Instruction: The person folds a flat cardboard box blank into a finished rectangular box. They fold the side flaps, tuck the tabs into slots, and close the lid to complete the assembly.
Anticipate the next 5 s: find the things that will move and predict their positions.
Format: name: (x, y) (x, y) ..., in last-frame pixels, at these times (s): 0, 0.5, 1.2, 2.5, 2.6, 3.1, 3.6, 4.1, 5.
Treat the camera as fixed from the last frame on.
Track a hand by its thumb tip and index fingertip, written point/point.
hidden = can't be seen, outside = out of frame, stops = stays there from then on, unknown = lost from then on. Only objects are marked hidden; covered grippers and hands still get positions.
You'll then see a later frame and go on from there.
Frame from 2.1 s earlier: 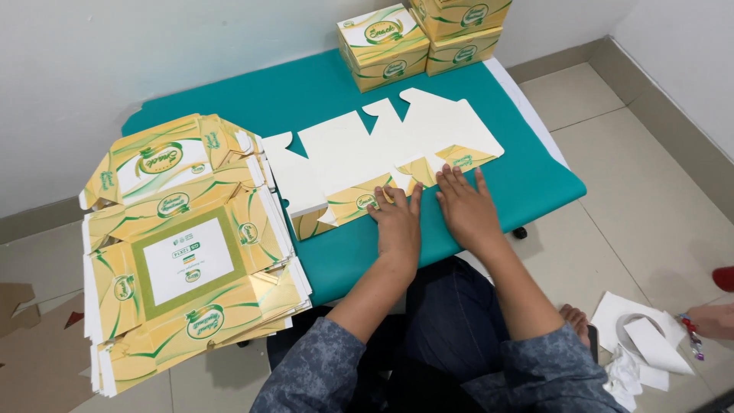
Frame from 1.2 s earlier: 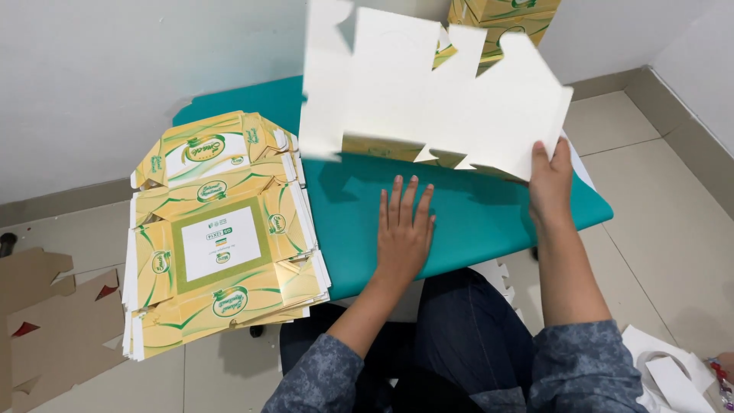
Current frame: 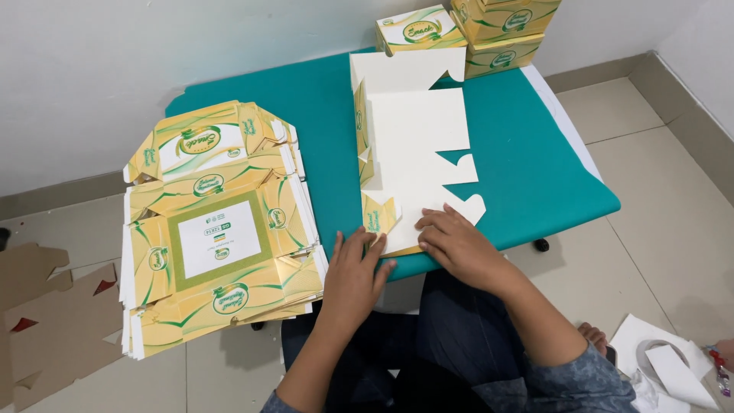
yellow and white cardboard snack box: (413, 149) (408, 147) (410, 147) (409, 147) (409, 147) (408, 148) (430, 167) (466, 171) (465, 167)
left hand: (389, 258)/(383, 236) (396, 273)/(386, 246) (397, 284)/(386, 247) (394, 284)/(386, 247) (396, 285)/(386, 247) (405, 295)/(386, 247) (407, 303)/(375, 248) (397, 252)/(370, 224) (403, 263)/(374, 225)
right hand: (419, 247)/(425, 247) (399, 273)/(390, 245) (406, 274)/(400, 246) (402, 285)/(395, 256) (405, 283)/(396, 255) (451, 253)/(443, 227) (479, 242)/(463, 228) (417, 246)/(416, 239) (408, 239)/(408, 211)

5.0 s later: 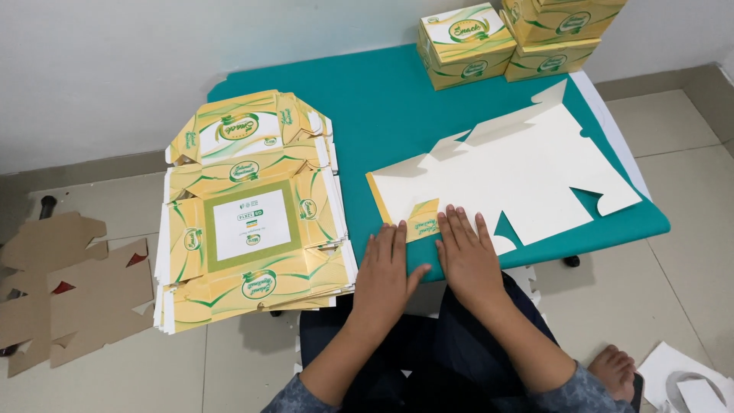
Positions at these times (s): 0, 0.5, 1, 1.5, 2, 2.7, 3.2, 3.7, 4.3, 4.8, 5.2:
yellow and white cardboard snack box: (505, 172) (509, 174) (506, 177) (508, 175) (491, 181) (483, 166) (480, 172) (480, 174) (484, 170) (479, 174) (478, 175)
left hand: (431, 265)/(404, 224) (403, 244)/(404, 222) (402, 246)/(403, 236) (426, 280)/(413, 252) (446, 272)/(432, 226) (465, 271)/(432, 220) (457, 280)/(439, 221) (465, 279)/(437, 220) (483, 280)/(463, 208) (486, 279)/(455, 216) (491, 284)/(472, 209)
right hand: (437, 242)/(439, 213) (447, 245)/(452, 222) (414, 262)/(410, 238) (438, 249)/(440, 227) (454, 268)/(456, 225) (447, 202)/(450, 182) (442, 257)/(449, 216) (466, 238)/(452, 218) (467, 240)/(460, 214) (483, 249)/(477, 225) (481, 197)/(499, 181)

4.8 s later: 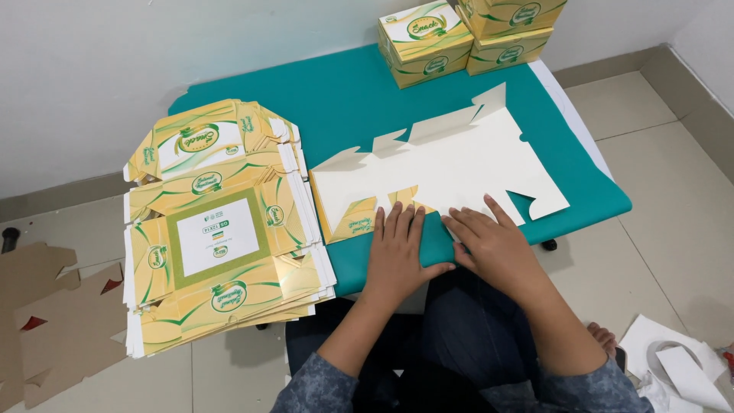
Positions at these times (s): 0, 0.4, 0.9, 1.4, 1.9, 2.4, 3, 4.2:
yellow and white cardboard snack box: (442, 168) (441, 168) (439, 170) (438, 168) (436, 166) (432, 166) (436, 162) (424, 157)
left hand: (458, 271)/(423, 211) (464, 276)/(438, 202) (466, 270)/(436, 209) (464, 270)/(436, 209) (465, 268)/(436, 205) (466, 268)/(438, 204) (465, 259)/(437, 202) (452, 188)/(455, 162)
right hand: (453, 242)/(445, 217) (446, 189)/(461, 172) (451, 218)/(444, 199) (457, 216)/(453, 196) (566, 193)/(541, 177) (560, 191)/(541, 178) (534, 172)/(551, 168) (503, 165)/(517, 157)

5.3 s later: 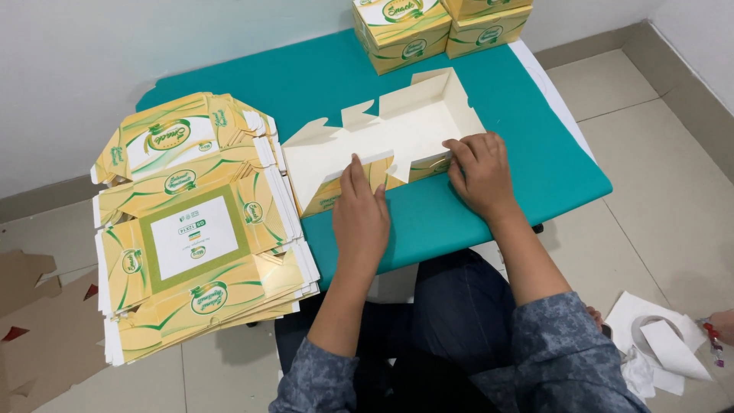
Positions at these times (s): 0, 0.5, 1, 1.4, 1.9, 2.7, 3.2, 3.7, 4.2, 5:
yellow and white cardboard snack box: (390, 140) (388, 139) (396, 120) (397, 115) (406, 135) (406, 110) (390, 101) (406, 104) (396, 105) (395, 105)
left hand: (383, 185)/(363, 155) (396, 174)/(392, 171) (437, 157)/(428, 165) (429, 159)/(434, 151) (386, 173)/(372, 151) (388, 176)/(389, 168) (386, 160)/(385, 155) (387, 163)/(386, 159) (384, 167)/(381, 153) (374, 160)/(372, 155)
right hand: (451, 157)/(445, 141) (448, 159)/(442, 144) (450, 160)/(445, 144) (462, 159)/(463, 137) (497, 148)/(473, 141) (439, 167)/(430, 145) (406, 167)/(408, 150) (413, 159)/(417, 147) (402, 163)/(390, 153) (402, 164)/(394, 156)

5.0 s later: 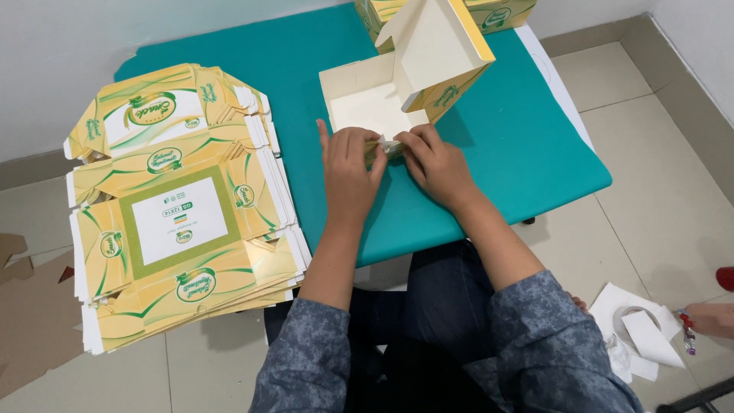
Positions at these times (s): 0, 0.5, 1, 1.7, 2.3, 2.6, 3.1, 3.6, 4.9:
yellow and white cardboard snack box: (401, 85) (399, 86) (388, 115) (398, 140) (397, 159) stops
left hand: (377, 144)/(376, 138) (389, 148)/(390, 145) (407, 176)/(404, 157) (357, 139)/(341, 94) (348, 168)/(343, 109) (342, 167)/(340, 109) (345, 174)/(348, 112) stops
right hand: (406, 149)/(398, 140) (407, 147)/(397, 139) (437, 139)/(420, 150) (453, 118)/(452, 76) (458, 152)/(451, 109) (460, 150)/(454, 108) (450, 148)/(450, 107) (445, 135)/(449, 100) (452, 132)/(450, 102)

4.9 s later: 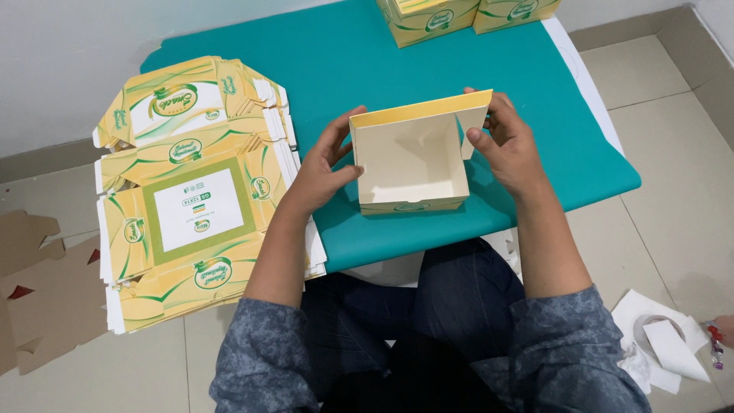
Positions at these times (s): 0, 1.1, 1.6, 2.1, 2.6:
yellow and white cardboard snack box: (413, 154) (411, 140) (412, 135) (410, 127) (410, 126)
left hand: (360, 171)/(363, 110) (363, 171)/(362, 116) (373, 158)/(363, 118) (368, 151)/(367, 134) (370, 152)/(369, 143)
right hand: (470, 129)/(469, 98) (461, 162)/(460, 116) (463, 154)/(460, 129) (463, 149)/(455, 136) (463, 150)/(461, 145)

